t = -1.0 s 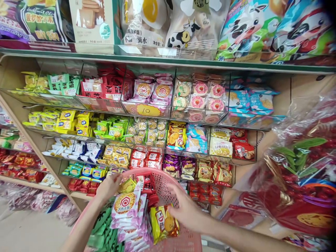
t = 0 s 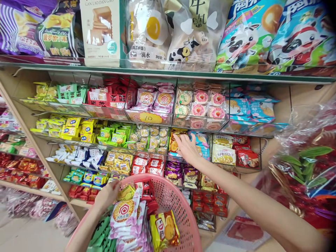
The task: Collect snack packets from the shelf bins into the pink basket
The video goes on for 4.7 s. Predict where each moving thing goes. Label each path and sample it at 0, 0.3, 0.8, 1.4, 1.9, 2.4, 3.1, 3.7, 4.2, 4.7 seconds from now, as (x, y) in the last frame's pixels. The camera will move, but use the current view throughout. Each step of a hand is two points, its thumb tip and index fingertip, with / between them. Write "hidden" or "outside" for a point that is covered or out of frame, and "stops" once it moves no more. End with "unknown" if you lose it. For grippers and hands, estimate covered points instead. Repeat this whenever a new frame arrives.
pink plastic basket: (138, 224) (138, 224) (137, 223) (138, 224) (137, 227) (138, 236) (137, 238) stops
yellow biscuit packets: (175, 143) (175, 143) (178, 142) (181, 139) (173, 193) (170, 231) (165, 226) stops
right hand: (179, 147)/(174, 135) (178, 148)/(176, 140) (177, 145)/(178, 140) (178, 140)/(182, 136) (171, 191)/(169, 184) (168, 225)/(168, 219) (167, 221)/(168, 218) (165, 224)/(167, 221) (170, 236)/(166, 224) (172, 241)/(168, 214)

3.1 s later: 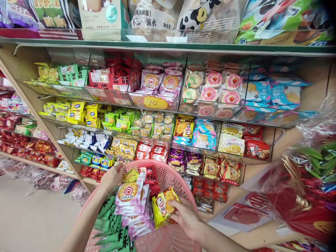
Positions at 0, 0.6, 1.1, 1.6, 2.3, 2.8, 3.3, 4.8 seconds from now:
pink plastic basket: (141, 213) (140, 216) (141, 215) (141, 215) (140, 213) (141, 209) (141, 203) (140, 203)
right hand: (169, 202)/(169, 199) (166, 203)/(168, 202) (170, 214)/(167, 203) (172, 218)/(169, 196) (170, 244)/(166, 240) (166, 246)/(165, 244) (183, 131)/(180, 122) (182, 129)/(177, 118)

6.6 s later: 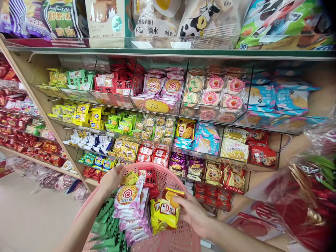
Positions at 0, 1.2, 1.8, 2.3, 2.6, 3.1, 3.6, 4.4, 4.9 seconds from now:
pink plastic basket: (139, 216) (137, 219) (138, 216) (137, 209) (137, 207) (135, 204) (136, 205) (137, 206) (138, 210)
yellow biscuit packets: (172, 200) (162, 210) (163, 212) stops
yellow biscuit packets: (185, 130) (185, 130) (185, 130) (185, 130) (185, 130) (185, 130) (185, 130) (185, 127) (184, 146)
right hand: (172, 197)/(174, 192) (168, 216)/(168, 207) outside unknown

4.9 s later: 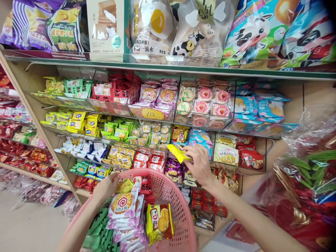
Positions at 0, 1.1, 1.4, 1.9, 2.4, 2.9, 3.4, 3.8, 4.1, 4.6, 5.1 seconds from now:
pink plastic basket: (133, 220) (133, 230) (134, 230) (135, 229) (134, 225) (134, 226) (133, 229) (133, 221) (133, 217) (131, 212) (131, 213)
yellow biscuit packets: (178, 153) (157, 217) (167, 213) (165, 222) (161, 225) (158, 224) (155, 223) (155, 218) stops
right hand: (183, 156)/(184, 154) (167, 214)/(168, 212) (174, 202)/(171, 200) (155, 220)/(165, 210) (154, 221)/(153, 210) (159, 244)/(150, 206) (164, 240)/(154, 201) (159, 234)/(155, 192) (180, 150)/(177, 147) (179, 135)/(177, 131) (180, 136)/(178, 131)

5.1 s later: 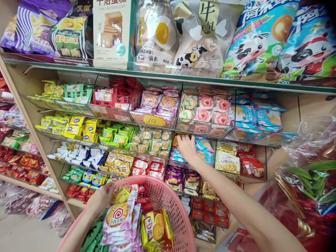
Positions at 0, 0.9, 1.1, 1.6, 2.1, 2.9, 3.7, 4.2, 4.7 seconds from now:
pink plastic basket: (129, 227) (130, 231) (130, 232) (132, 235) (131, 242) (130, 250) stops
yellow biscuit packets: (176, 141) (179, 143) (180, 151) (181, 186) (172, 203) (173, 217) (181, 221) (176, 225) (181, 208)
right hand: (181, 143)/(179, 138) (183, 148)/(182, 147) (182, 153)/(182, 151) (180, 180)/(180, 181) (176, 201)/(172, 196) (176, 217)/(172, 206) (182, 214)/(177, 205) (178, 222)/(175, 206) (181, 207)/(179, 192)

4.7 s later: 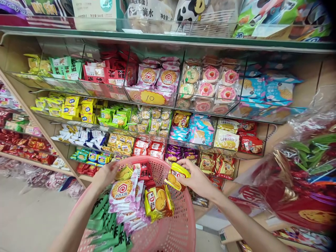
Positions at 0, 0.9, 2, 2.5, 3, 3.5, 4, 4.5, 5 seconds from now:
pink plastic basket: (134, 211) (134, 211) (134, 210) (134, 209) (134, 209) (135, 209) (133, 202) (132, 198) (135, 201)
yellow biscuit packets: (177, 176) (169, 184) (157, 194) (155, 196) (156, 196) (154, 198) (157, 195) stops
right hand: (178, 178)/(176, 166) (170, 180)/(164, 174) (153, 189)/(156, 181) (152, 189)/(152, 184) (152, 192)/(150, 183) (159, 215)/(150, 180) (155, 216)/(152, 175) (173, 166)/(172, 159) (192, 193)/(190, 186)

